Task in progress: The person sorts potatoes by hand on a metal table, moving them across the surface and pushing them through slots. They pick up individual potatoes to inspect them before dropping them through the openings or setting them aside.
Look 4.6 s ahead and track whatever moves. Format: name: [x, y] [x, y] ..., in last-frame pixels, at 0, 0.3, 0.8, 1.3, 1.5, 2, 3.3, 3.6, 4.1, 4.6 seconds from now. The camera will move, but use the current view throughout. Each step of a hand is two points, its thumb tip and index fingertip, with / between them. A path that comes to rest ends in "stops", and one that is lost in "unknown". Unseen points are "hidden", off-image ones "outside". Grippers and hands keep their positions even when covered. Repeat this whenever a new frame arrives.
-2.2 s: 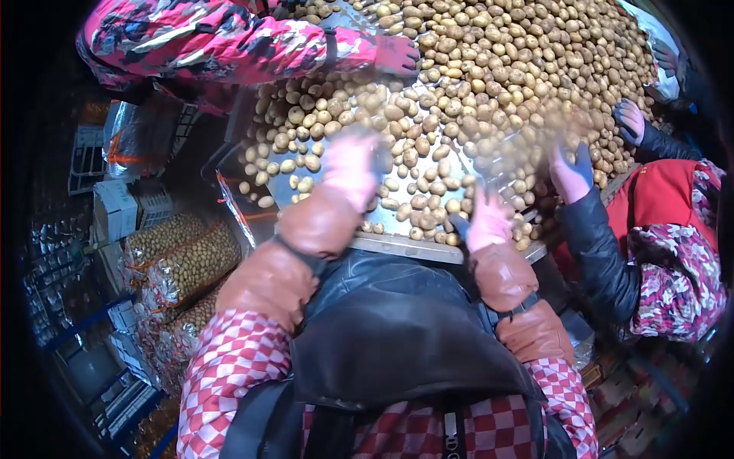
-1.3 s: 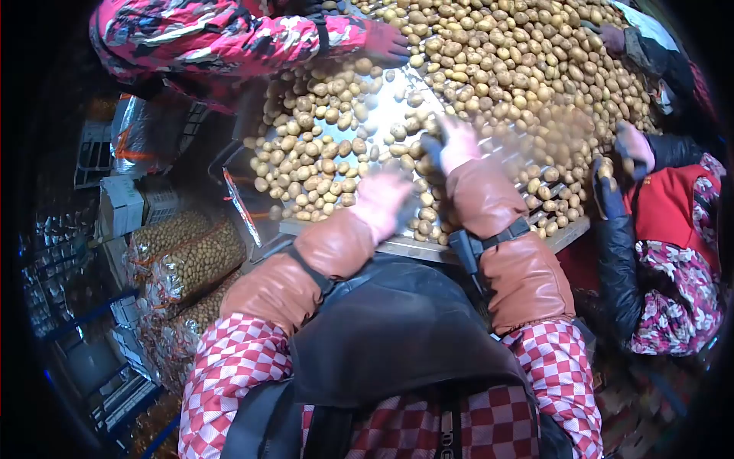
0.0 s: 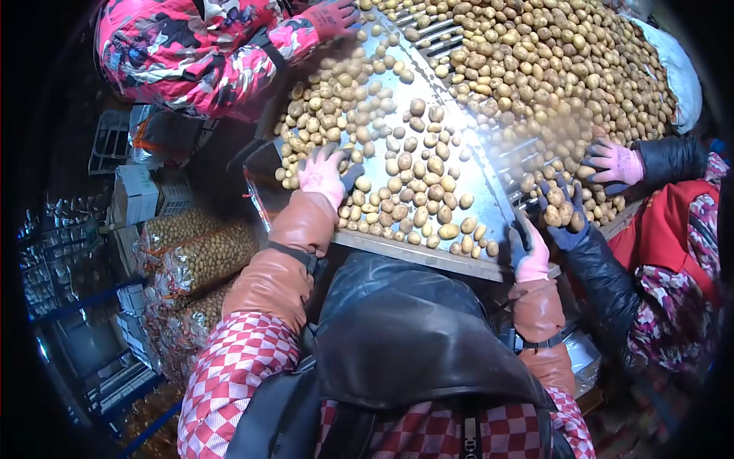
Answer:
left hand: [364, 170]/[352, 153] [420, 213]/[424, 188] [364, 102]/[346, 85] [441, 169]/[441, 144] [375, 167]/[371, 145] [439, 223]/[449, 199] [360, 201]/[361, 181] stops
right hand: [514, 231]/[519, 214] [501, 248]/[506, 230] [456, 224]/[456, 201] [491, 241]/[493, 227] [509, 252]/[513, 240] [502, 250]/[506, 239] [433, 212]/[430, 193] [466, 229]/[463, 220] [564, 207]/[601, 195] [557, 274]/[577, 262]

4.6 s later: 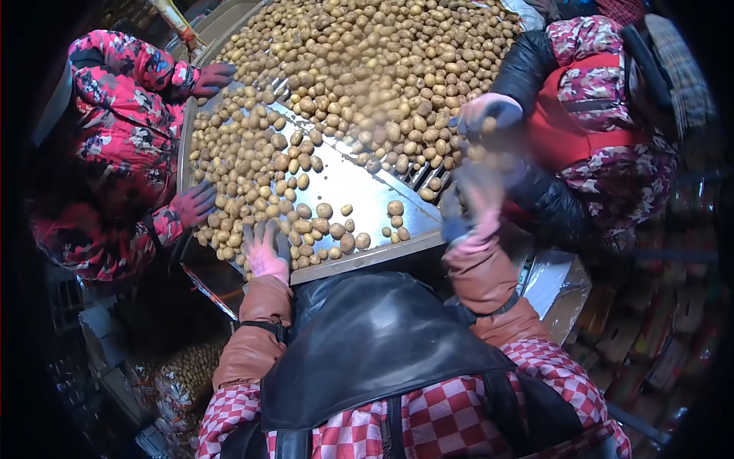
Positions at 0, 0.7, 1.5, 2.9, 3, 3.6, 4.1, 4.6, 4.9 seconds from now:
left hand: [284, 241]/[277, 223] [285, 238]/[278, 222] [285, 235]/[277, 222] [287, 237]/[285, 224] [308, 239]/[305, 223] [390, 231]/[375, 237] [382, 237]/[371, 219] [312, 244]/[293, 220] [312, 242]/[295, 220]
right hand: [447, 193]/[452, 172] [430, 136]/[430, 124] [403, 179]/[394, 180] [400, 194]/[386, 190] [392, 199]/[376, 194] [374, 232]/[372, 218] [394, 194]/[377, 194] [414, 210]/[407, 213] [455, 218]/[450, 201]

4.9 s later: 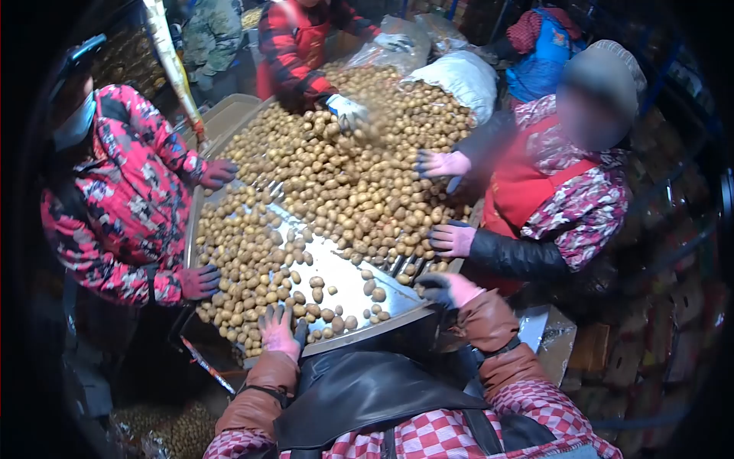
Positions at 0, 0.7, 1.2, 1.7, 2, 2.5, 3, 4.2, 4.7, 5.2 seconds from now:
right hand: [431, 294]/[426, 281] [322, 183]/[299, 140] [326, 236]/[329, 240] [373, 210]/[380, 212] [407, 218]/[410, 206] [369, 301]/[364, 289] [368, 278]/[364, 285] [380, 180]/[376, 181] [363, 280]/[367, 262] [366, 312]/[361, 300]

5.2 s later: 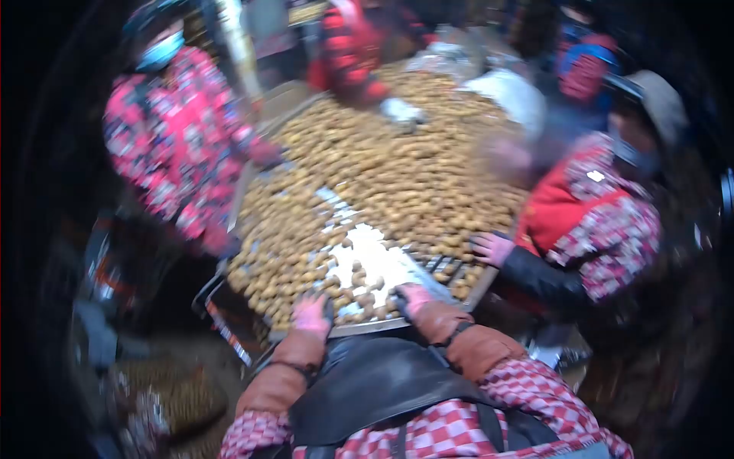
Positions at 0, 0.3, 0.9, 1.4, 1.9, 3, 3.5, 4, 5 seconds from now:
handful of potatoes: hidden hidden hidden hidden hidden hidden [373, 208] [372, 208] [374, 225]
left hand: [333, 305]/[330, 295] [331, 312]/[331, 295] [338, 308]/[333, 292] [357, 302]/[348, 283] [330, 262]/[317, 242] [344, 300]/[334, 281] stops
right hand: [399, 302]/[396, 290] [421, 234]/[423, 220] [394, 221]/[407, 207] [411, 274]/[406, 258] [409, 293]/[419, 259] [397, 203]/[397, 196] [397, 189]/[375, 183] [402, 183]/[370, 182] [406, 206]/[382, 199]

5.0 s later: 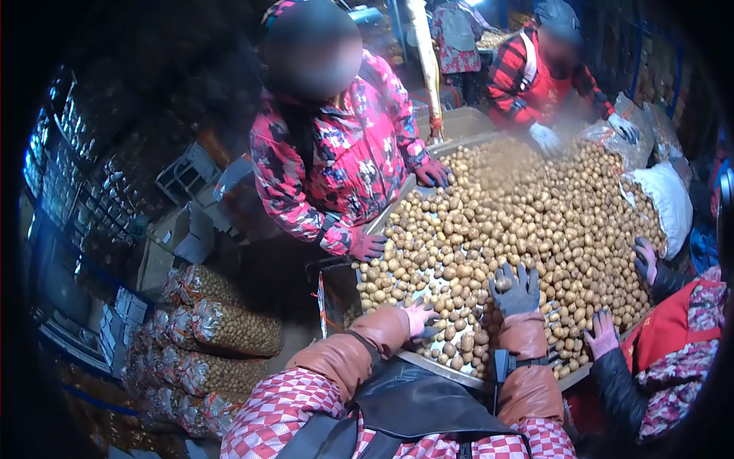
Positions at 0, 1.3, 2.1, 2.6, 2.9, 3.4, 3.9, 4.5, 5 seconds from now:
handful of potatoes: hidden hidden hidden hidden hidden hidden [553, 254] [551, 271] [548, 285]
left hand: [443, 331]/[443, 313] [453, 296]/[451, 330] [452, 318]/[455, 338] [461, 323]/[457, 344] [454, 331]/[451, 345] [440, 318]/[443, 338] [443, 316]/[445, 335] stops
right hand: [539, 278]/[522, 262] [488, 290]/[487, 275] [628, 249]/[618, 245] [533, 278]/[531, 272] [547, 274]/[552, 268] [547, 253]/[551, 241] [567, 256]/[557, 240] [527, 249]/[537, 238] [574, 280]/[558, 267]

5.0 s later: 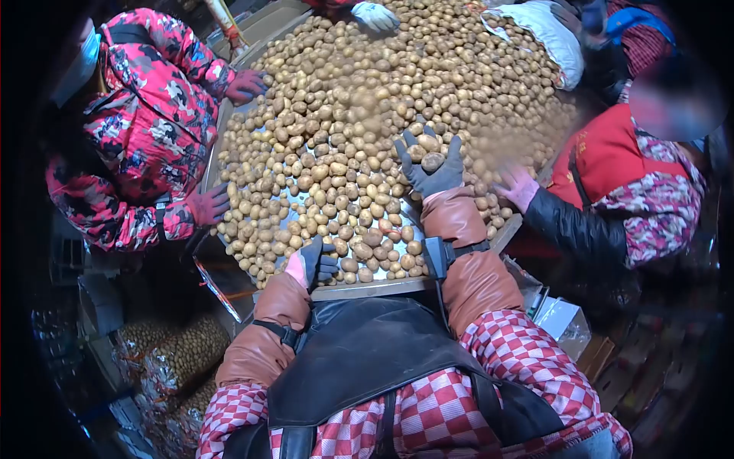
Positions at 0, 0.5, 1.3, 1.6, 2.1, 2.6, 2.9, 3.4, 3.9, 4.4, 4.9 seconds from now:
handful of potatoes: [425, 151] [438, 92] hidden hidden hidden hidden hidden hidden hidden hidden hidden
left hand: [322, 234]/[338, 249] [323, 236]/[338, 249] [333, 232]/[328, 226] [335, 244]/[332, 235] [365, 244]/[374, 226] [318, 248]/[307, 223] [304, 232]/[290, 219] [290, 234]/[270, 220] [326, 218]/[315, 198] [345, 256]/[337, 235] [305, 217]/[290, 197]
right hand: [458, 135]/[430, 125] [442, 163]/[427, 143] [394, 233]/[398, 218] [423, 257]/[421, 252] [472, 352]/[469, 347] [473, 318]/[471, 308] [472, 297]/[471, 286] [480, 284]/[479, 273] [456, 268]/[456, 257] [398, 260]/[413, 223] [430, 243]/[431, 230]

